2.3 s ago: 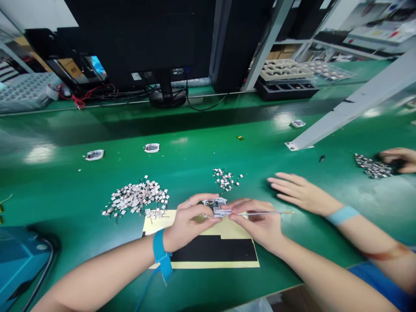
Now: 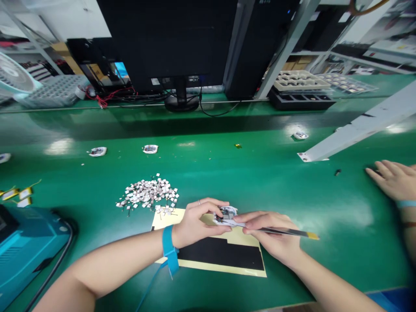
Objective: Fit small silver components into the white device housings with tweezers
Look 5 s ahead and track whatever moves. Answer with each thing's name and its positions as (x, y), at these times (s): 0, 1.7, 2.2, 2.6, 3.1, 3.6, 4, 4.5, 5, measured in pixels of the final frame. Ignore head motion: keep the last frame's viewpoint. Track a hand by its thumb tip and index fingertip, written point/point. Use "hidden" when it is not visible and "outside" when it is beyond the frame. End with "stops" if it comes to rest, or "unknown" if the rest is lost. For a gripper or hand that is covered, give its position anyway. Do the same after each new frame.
metal tweezers with yellow end: (281, 231) (273, 198) (262, 204) (254, 209) (244, 214) (233, 227) (228, 228) (227, 228) (233, 231)
white device housing: (226, 216) hidden hidden hidden (176, 146) stops
right hand: (246, 231)/(246, 232) (251, 223)/(241, 208) unknown

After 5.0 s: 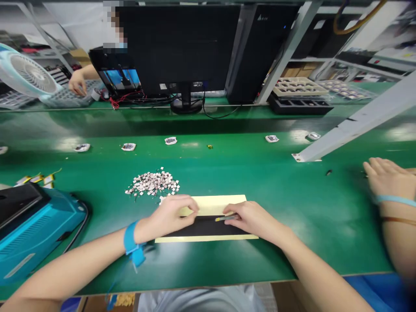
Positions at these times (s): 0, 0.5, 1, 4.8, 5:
metal tweezers with yellow end: (227, 218) (222, 222) (238, 204) hidden (239, 188)
small silver component: hidden (217, 198) (219, 198) (242, 173) (242, 173)
left hand: (193, 211)/(197, 214) (218, 200)/(221, 203) (221, 198)/(225, 195) unknown
right hand: (228, 218)/(225, 213) (232, 219)/(229, 220) (229, 208)/(229, 210) unknown

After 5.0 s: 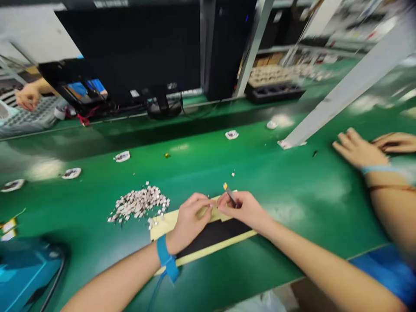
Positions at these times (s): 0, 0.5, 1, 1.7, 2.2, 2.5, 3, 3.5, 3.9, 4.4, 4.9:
metal tweezers with yellow end: (231, 195) (225, 199) (224, 200) (227, 196) (229, 210) (219, 224) (218, 226) (222, 199) stops
small silver component: (214, 203) (211, 210) (212, 212) (215, 216) (221, 186) stops
small silver component: hidden hidden hidden hidden hidden hidden (211, 205) (212, 210) (213, 212) (214, 215) (216, 216)
left hand: (209, 210)/(214, 208) (211, 212)/(212, 208) (211, 214)/(213, 211) (214, 218)/(215, 211) (167, 219)/(177, 219) (167, 219)/(179, 218) (211, 208)/(212, 205) (210, 213)/(213, 205) (209, 214)/(213, 208) (212, 216)/(214, 210) (213, 216)/(215, 209)
right hand: (213, 212)/(218, 216) (212, 211)/(215, 215) (214, 214)/(217, 216) (214, 216)/(221, 215) (224, 223)/(226, 219) (223, 229)/(216, 220) (224, 225)/(223, 224) (213, 212)/(217, 214) (213, 213)/(216, 216) (213, 215)/(219, 217) (214, 215)/(221, 218)

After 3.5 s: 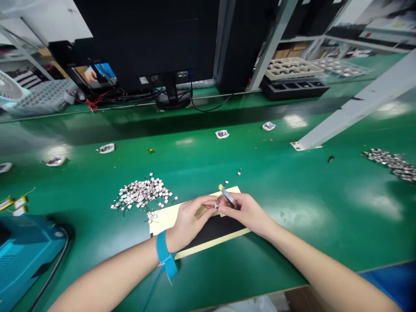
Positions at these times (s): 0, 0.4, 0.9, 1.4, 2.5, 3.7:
metal tweezers with yellow end: (228, 195) (226, 196) (228, 196) (228, 196) (225, 195) (219, 209)
small silver component: (216, 205) (216, 207) (218, 210) (219, 211) (219, 176) (219, 176)
small silver component: hidden hidden hidden hidden (178, 196) (212, 200)
left hand: (214, 208)/(217, 200) (213, 209)/(218, 204) (215, 212)/(219, 206) (217, 212)/(219, 205) (185, 198)/(184, 196) (214, 202)/(208, 195)
right hand: (217, 208)/(220, 210) (217, 209)/(220, 211) (217, 211)/(222, 213) (218, 210)/(224, 215) (223, 212)/(231, 209) (229, 212)/(231, 209)

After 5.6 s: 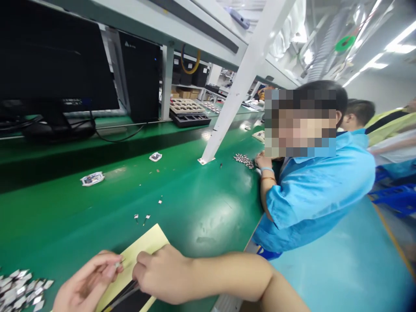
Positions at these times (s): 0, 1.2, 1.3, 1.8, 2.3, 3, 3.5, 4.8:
metal tweezers with yellow end: (122, 296) (141, 247) (142, 247) (149, 242) (158, 229) (163, 206) (135, 299) (142, 238)
small silver component: (118, 264) (119, 277) (119, 277) (125, 278) (141, 246) (153, 220) (149, 223) hidden
left hand: (119, 268)/(118, 262) (127, 280)/(128, 269) (128, 280)/(128, 270) (128, 282)/(130, 273) (115, 265)/(125, 256) (42, 281)/(46, 291) (86, 267)/(98, 267) (119, 271)/(125, 254)
right hand: (143, 281)/(142, 275) (126, 277)/(137, 271) (127, 276)/(138, 271) (125, 276)/(146, 268) (146, 249)/(155, 243) (155, 217)/(163, 216) (137, 302)/(129, 289) (125, 265)/(131, 265)

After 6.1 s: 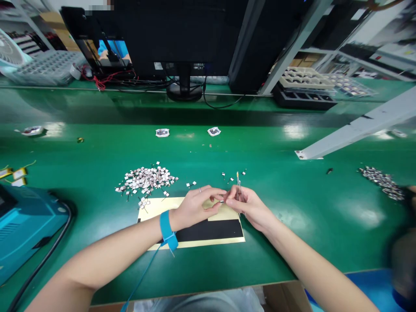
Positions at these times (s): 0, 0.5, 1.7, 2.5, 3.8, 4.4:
metal tweezers with yellow end: (239, 185) (240, 184) (247, 188) (241, 184) (233, 188) (238, 185)
small silver component: (223, 201) hidden (239, 181) hidden hidden hidden
small silver component: hidden hidden (212, 194) (224, 196) stops
left hand: (222, 204)/(227, 196) (198, 185)/(194, 182) (210, 191)/(212, 188) (223, 196)/(223, 196) (218, 197)/(217, 194) (219, 200)/(216, 198)
right hand: (223, 201)/(230, 202) (227, 197)/(229, 193) (229, 195)/(233, 198) (228, 195)/(230, 201) (220, 199)/(221, 199) (219, 199)/(227, 201)

